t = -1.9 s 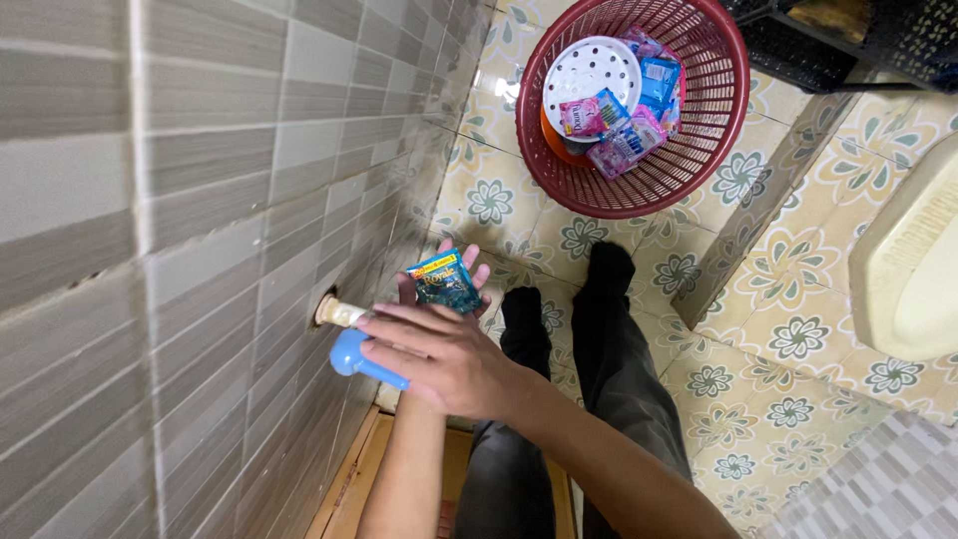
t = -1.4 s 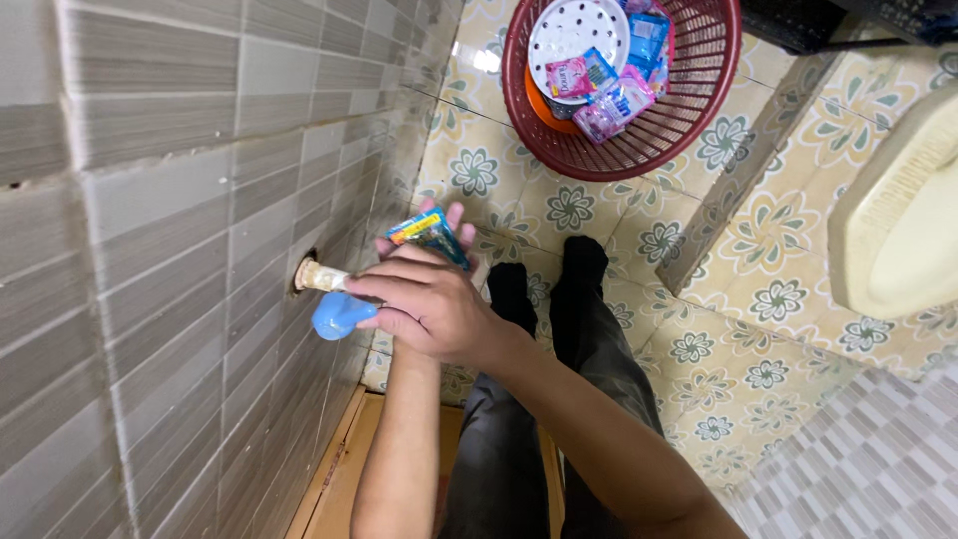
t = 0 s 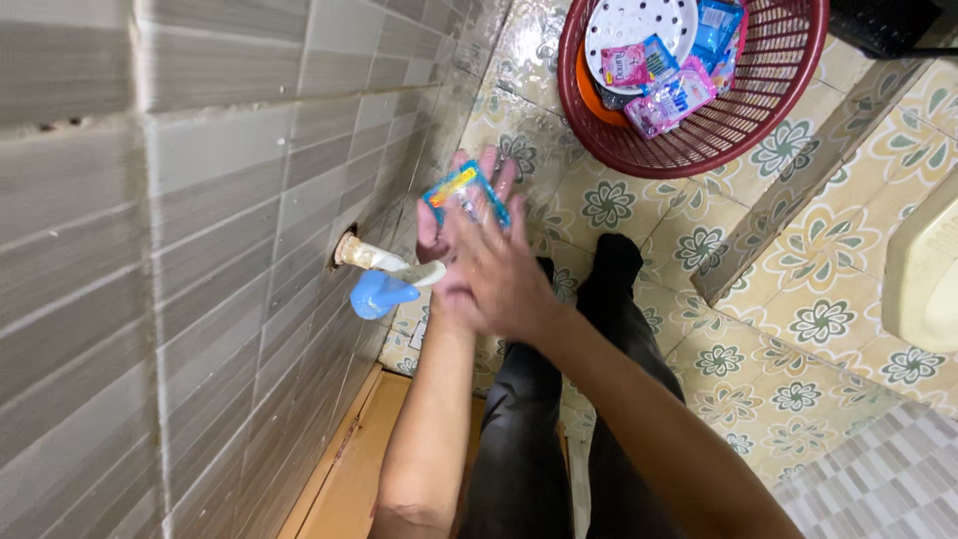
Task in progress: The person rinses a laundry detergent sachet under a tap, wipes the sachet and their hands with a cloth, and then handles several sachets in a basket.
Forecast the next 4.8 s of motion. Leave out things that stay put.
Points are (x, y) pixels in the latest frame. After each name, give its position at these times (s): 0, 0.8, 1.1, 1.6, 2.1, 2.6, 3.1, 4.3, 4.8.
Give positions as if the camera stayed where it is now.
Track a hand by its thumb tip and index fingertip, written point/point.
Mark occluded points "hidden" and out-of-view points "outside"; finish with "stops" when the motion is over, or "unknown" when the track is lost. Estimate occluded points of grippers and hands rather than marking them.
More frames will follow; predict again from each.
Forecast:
teal Royale detergent sachet: (465, 202) (457, 211) (486, 208) (492, 213) (476, 202) (487, 204) (467, 200) (491, 234) (481, 195)
left hand: (417, 204)/(462, 155) (445, 211)/(470, 166) (523, 259)/(498, 202) (513, 235)/(472, 163) (494, 221)/(445, 158) (501, 240)/(456, 175) (536, 293)/(495, 217) (479, 213)/(485, 211) (432, 180)/(448, 161)
right hand: (443, 301)/(451, 228) (448, 253)/(460, 189) (526, 213)/(481, 198) (507, 205)/(457, 192) (496, 206)/(452, 194) (510, 196)/(468, 188) (505, 191)/(452, 188) (491, 198)/(510, 216) (487, 223)/(488, 190)

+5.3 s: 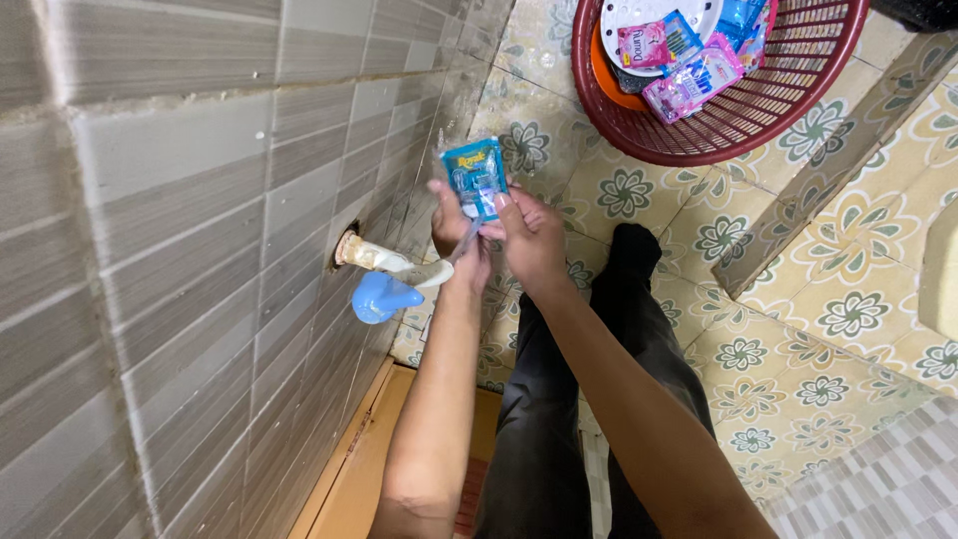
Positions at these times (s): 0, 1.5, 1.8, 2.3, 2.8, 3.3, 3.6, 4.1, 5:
teal Royale detergent sachet: (477, 180) (490, 172) (496, 171) (528, 189) (492, 207) (492, 207) (492, 212) (463, 172) hidden
left hand: (456, 182)/(480, 181) (454, 186)/(475, 152) (461, 180)/(492, 144) (389, 220)/(474, 146) (382, 226)/(451, 165) (420, 200)/(455, 174) (428, 206)/(460, 187) (457, 183)/(466, 180) (463, 173)/(488, 141)
right hand: (503, 199)/(487, 192) (452, 262)/(458, 185) (467, 247)/(485, 176) (551, 194)/(530, 160) (522, 202)/(495, 179) (521, 199)/(490, 174) (523, 200)/(490, 180) (475, 195)/(469, 171) (462, 211)/(462, 159)

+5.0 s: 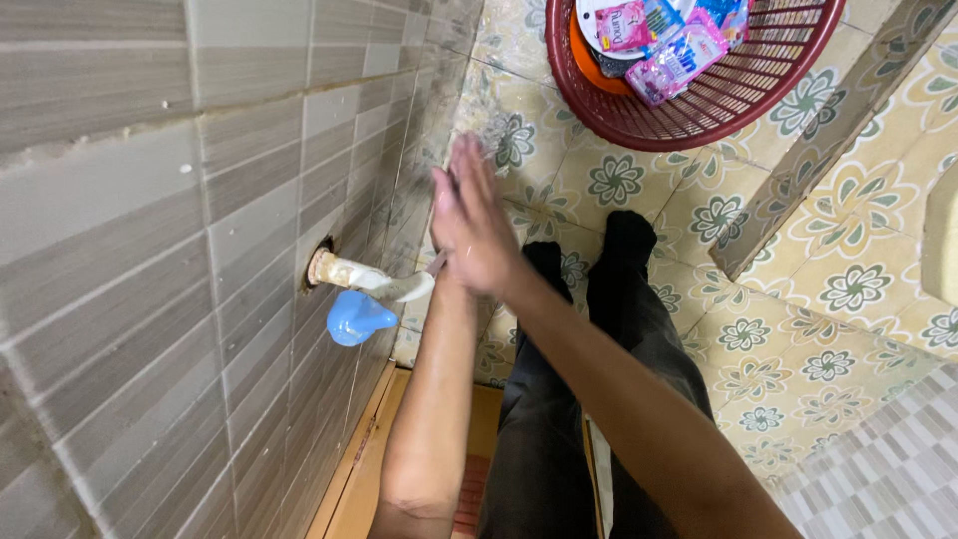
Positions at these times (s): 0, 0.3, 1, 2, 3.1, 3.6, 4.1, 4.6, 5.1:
teal Royale detergent sachet: hidden hidden (487, 202) (556, 81) hidden hidden hidden hidden hidden
blue plastic tap handle: (358, 317) (358, 317) (349, 310) (306, 165) stops
left hand: (439, 172)/(463, 137) (451, 192)/(478, 164) (433, 222)/(463, 203) (529, 81)/(537, 50) unknown
right hand: (440, 211)/(434, 159) (460, 188)/(470, 144) (357, 330)/(394, 312) outside unknown

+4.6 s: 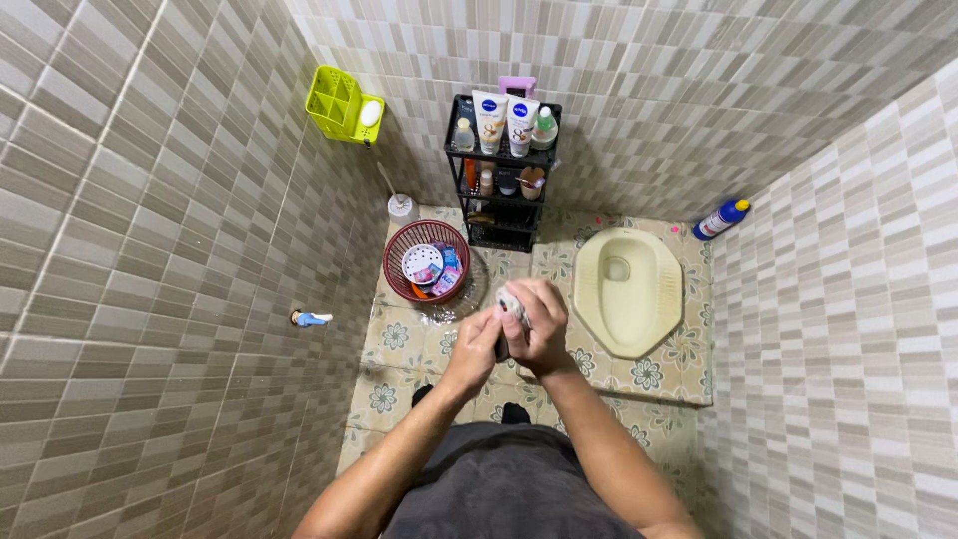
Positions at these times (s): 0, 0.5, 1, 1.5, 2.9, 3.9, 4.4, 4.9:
teal Royale detergent sachet: (471, 308) (495, 312) (479, 328) (463, 345) (453, 360) (446, 343) (450, 335) hidden
light grey cloth: (510, 307) (533, 323) (484, 351) (542, 378) (469, 379) (470, 397) (475, 378) (429, 355)
left hand: (501, 312)/(516, 328) (489, 315)/(492, 310) (463, 368)/(458, 363) (456, 343)/(451, 340) (456, 338)/(458, 336) (447, 320)/(454, 322) (408, 308)/(472, 302) (427, 327)/(472, 318)
right hand: (508, 312)/(511, 285) (563, 284)/(545, 272) (493, 343)/(494, 324) (587, 373)/(578, 333) (468, 350)/(479, 334) (461, 368)/(466, 353) (431, 392)/(429, 369) (410, 387)/(413, 348)

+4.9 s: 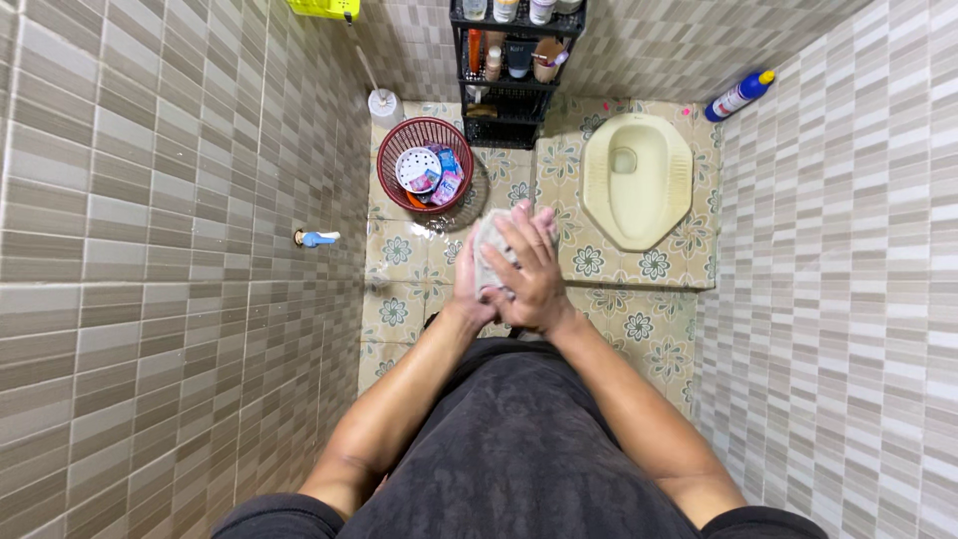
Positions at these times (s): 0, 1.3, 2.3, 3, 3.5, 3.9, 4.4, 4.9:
teal Royale detergent sachet: hidden (508, 234) (516, 244) (509, 232) (527, 235) (547, 252) (521, 238) (514, 231)
light grey cloth: (497, 247) (511, 261) (546, 229) (523, 227) (547, 269) (547, 297) (533, 291) (572, 253)
left hand: (478, 220)/(528, 205) (483, 217)/(537, 199) (497, 210)/(549, 202) (505, 211)/(548, 199) (516, 219)/(530, 191) (544, 260)/(549, 208) (456, 202)/(527, 190) (437, 198)/(521, 183)
right hand: (477, 283)/(480, 240) (502, 281)/(499, 256) (532, 245)/(533, 219) (515, 246)/(512, 222) (579, 232)/(556, 222) (561, 249)/(552, 236) (553, 243)/(552, 226) (585, 266)/(592, 231)

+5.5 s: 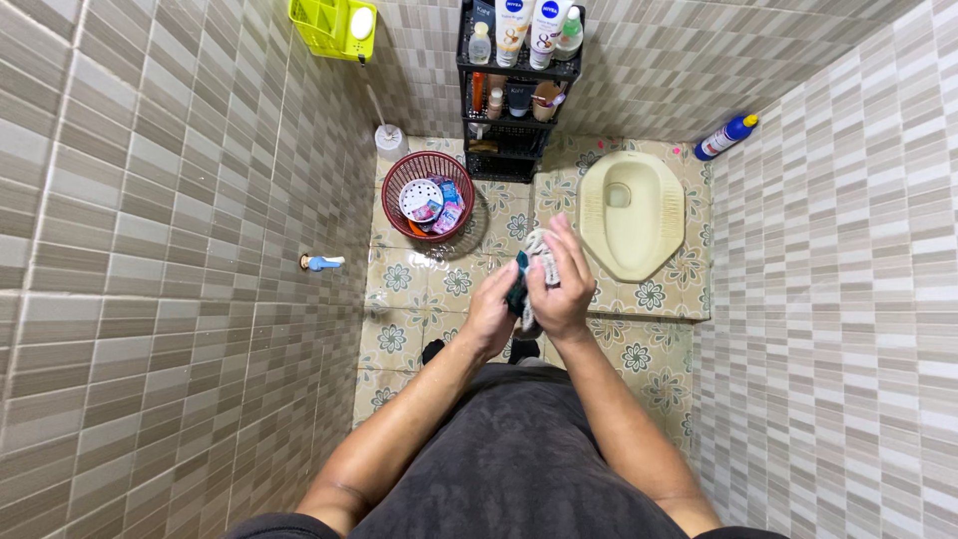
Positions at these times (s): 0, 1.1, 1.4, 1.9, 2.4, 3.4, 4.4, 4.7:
teal Royale detergent sachet: (518, 284) hidden hidden (512, 260) (519, 274) (519, 271) (521, 195) (532, 155)
light grey cloth: (540, 266) (502, 259) (531, 264) (572, 289) (548, 303) (537, 319) (543, 247) (538, 263)
left hand: (511, 262)/(533, 259) (476, 242)/(524, 225) (517, 264)/(535, 269) (493, 242)/(518, 216) (524, 268)/(525, 273) (500, 274)/(505, 282) (526, 205)/(522, 206) (532, 160)/(528, 160)
right hand: (536, 261)/(542, 237) (506, 286)/(499, 257) (524, 277)/(530, 248) (601, 246)/(582, 215) (546, 260)/(560, 240) (543, 269)/(536, 271) (549, 231)/(546, 230) (545, 253)/(544, 251)

